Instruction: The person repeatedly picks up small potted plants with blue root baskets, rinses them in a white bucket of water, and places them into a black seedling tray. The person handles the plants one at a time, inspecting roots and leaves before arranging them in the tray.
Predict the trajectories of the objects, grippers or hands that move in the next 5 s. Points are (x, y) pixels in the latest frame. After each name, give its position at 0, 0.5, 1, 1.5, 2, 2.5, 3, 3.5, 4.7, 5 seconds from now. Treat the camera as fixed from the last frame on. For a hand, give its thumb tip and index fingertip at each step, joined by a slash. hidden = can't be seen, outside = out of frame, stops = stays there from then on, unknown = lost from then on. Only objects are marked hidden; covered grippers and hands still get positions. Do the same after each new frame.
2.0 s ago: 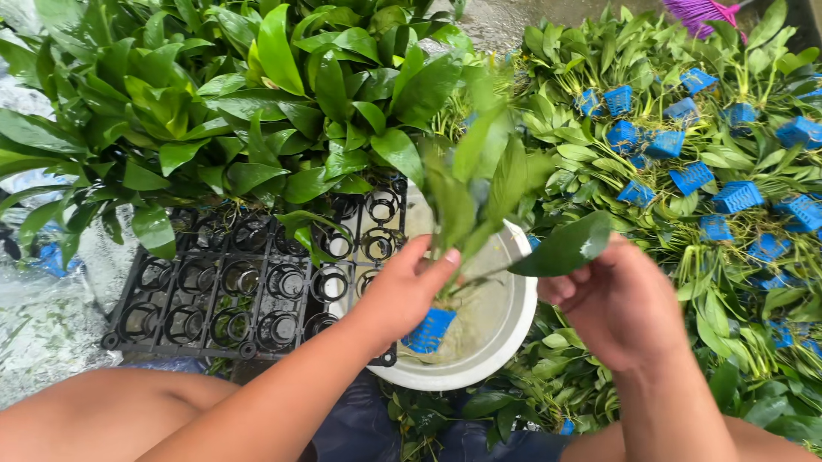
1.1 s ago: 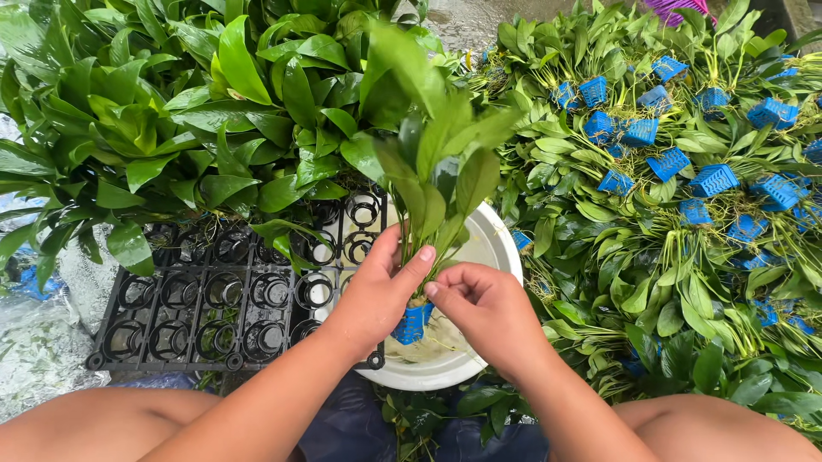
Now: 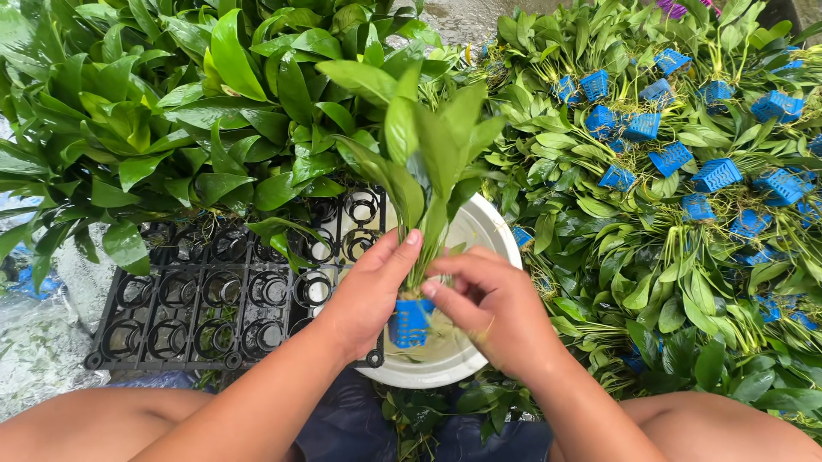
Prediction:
leafy plant in blue basket: (421, 205) (425, 209) (419, 206) (426, 204) (410, 197) (419, 203) (410, 198) (412, 180) (369, 134) (365, 141)
left hand: (410, 234)/(427, 230) (419, 243)/(434, 235) (400, 222)/(405, 225) (403, 227)/(421, 235) (386, 216)/(427, 229) (409, 224)/(438, 239) (397, 213)/(423, 230) (427, 237)/(405, 221) (338, 186)/(314, 191) (314, 190)/(312, 200)
right hand: (427, 286)/(427, 267) (416, 301)/(425, 305) (419, 293)/(423, 293) (422, 295)/(428, 304) (467, 258)/(465, 255) (435, 274)/(435, 280) (445, 305)/(440, 315) (452, 292)/(450, 276) (338, 187)/(375, 194) (333, 164)/(359, 182)

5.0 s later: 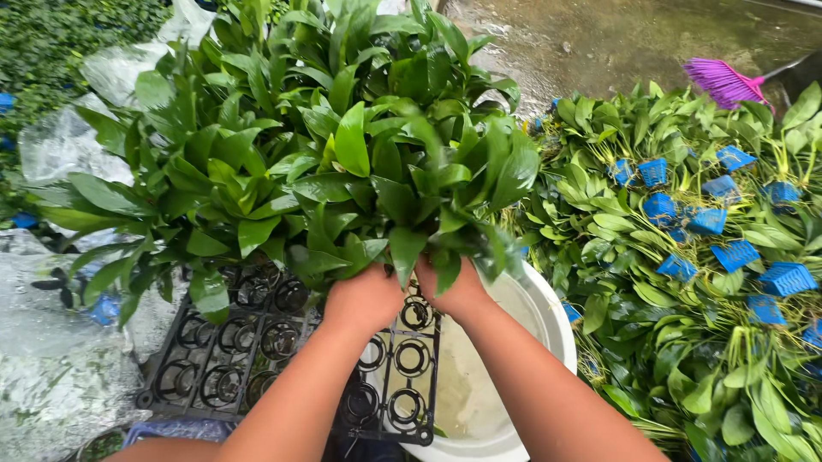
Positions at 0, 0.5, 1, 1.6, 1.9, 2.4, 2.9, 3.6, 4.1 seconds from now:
leafy plant in blue basket: (437, 212) (424, 183) (428, 224) (445, 198) (445, 198) (445, 198) hidden hidden hidden
left hand: (391, 260)/(385, 267) (347, 214)/(341, 238) (374, 230)/(373, 232) (458, 327)/(448, 325) (469, 326)/(453, 315) (504, 326)/(481, 305) (520, 346)/(501, 332) (516, 326)/(513, 290) (643, 304)/(639, 274)
right hand: (408, 234)/(424, 248) (388, 237)/(396, 258) (384, 267)/(406, 286) (451, 343)/(454, 346) (462, 320)/(467, 330) (514, 323)/(497, 313) (537, 372)/(511, 347) (617, 325)/(617, 308) (686, 322)/(700, 309)

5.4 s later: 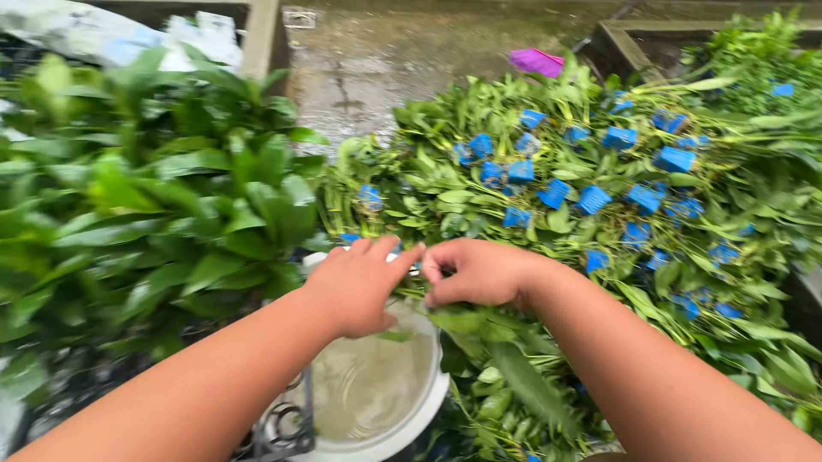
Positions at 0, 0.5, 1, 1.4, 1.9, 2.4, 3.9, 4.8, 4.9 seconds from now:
long-stemmed budding plant in blue basket: (475, 327) (286, 233) (262, 303) (290, 310) (279, 295) (291, 283) (222, 286) (239, 274) (240, 270)
left hand: (393, 316)/(409, 249) (277, 307)/(264, 278) (267, 381)/(296, 344) (295, 421)/(341, 356) (276, 406)/(303, 350) (279, 361)/(325, 343) (229, 327)/(246, 320) (250, 330)/(265, 302) (252, 332)/(268, 301)
right hand: (434, 300)/(438, 291) (394, 183)/(385, 198) (295, 354)/(294, 336) (316, 373)/(307, 340) (265, 367)/(267, 363) (337, 298)/(323, 305) (257, 359)/(253, 368) (254, 384)/(247, 375) (248, 393)/(242, 384)

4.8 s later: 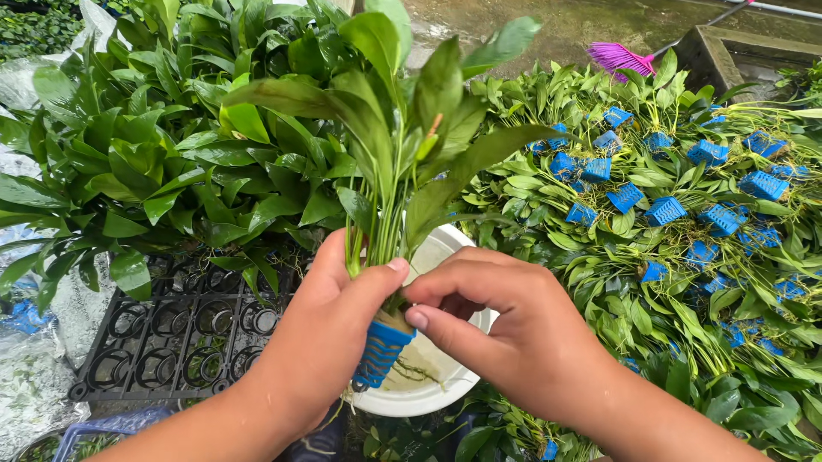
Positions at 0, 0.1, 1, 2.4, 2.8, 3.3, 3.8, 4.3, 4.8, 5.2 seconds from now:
long-stemmed budding plant in blue basket: (389, 212) (390, 209) (389, 205) (376, 202) (398, 196) (406, 209) (386, 199) (395, 202) (398, 207) (414, 210)
left hand: (399, 265)/(401, 243) (401, 267)/(404, 242) (395, 267)/(408, 252) (383, 243)/(385, 228) (401, 261)/(369, 208) (410, 257)/(418, 237) (392, 246)/(399, 218) (402, 271)/(404, 234) (397, 296)/(405, 236) (407, 289)/(394, 225)
right hand: (413, 312)/(404, 304) (411, 319)/(404, 310) (439, 322)/(446, 331) (439, 268)/(434, 294) (405, 310)/(396, 309) (416, 300)/(428, 320) (429, 280)/(435, 288) (431, 273)/(422, 268) (434, 268)/(440, 296) (423, 284)/(422, 291)

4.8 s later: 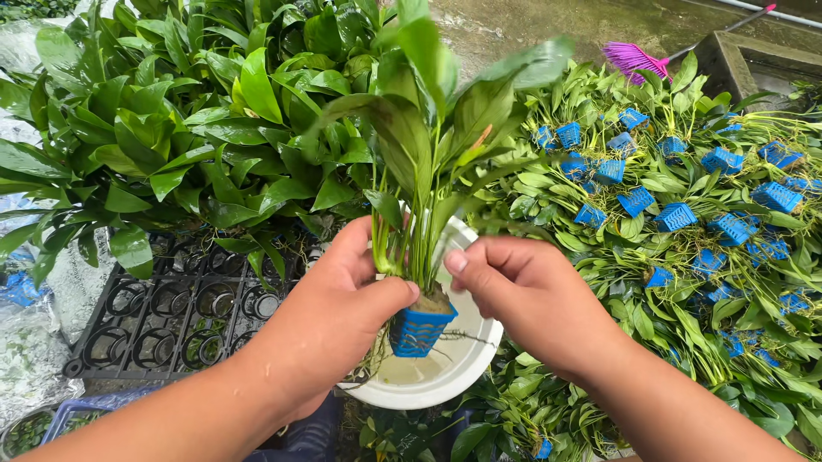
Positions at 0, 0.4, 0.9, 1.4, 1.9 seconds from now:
long-stemmed budding plant in blue basket: (417, 199) (433, 203) (425, 206) (401, 199) (439, 214)
left hand: (413, 290)/(422, 229) (424, 284)/(411, 217) (410, 285)/(429, 238) (396, 267)/(404, 222) (421, 269)/(423, 226)
right hand: (449, 263)/(454, 293) (437, 280)/(435, 286) (439, 286)/(449, 308) (448, 261)/(466, 289) (438, 296)/(448, 302)

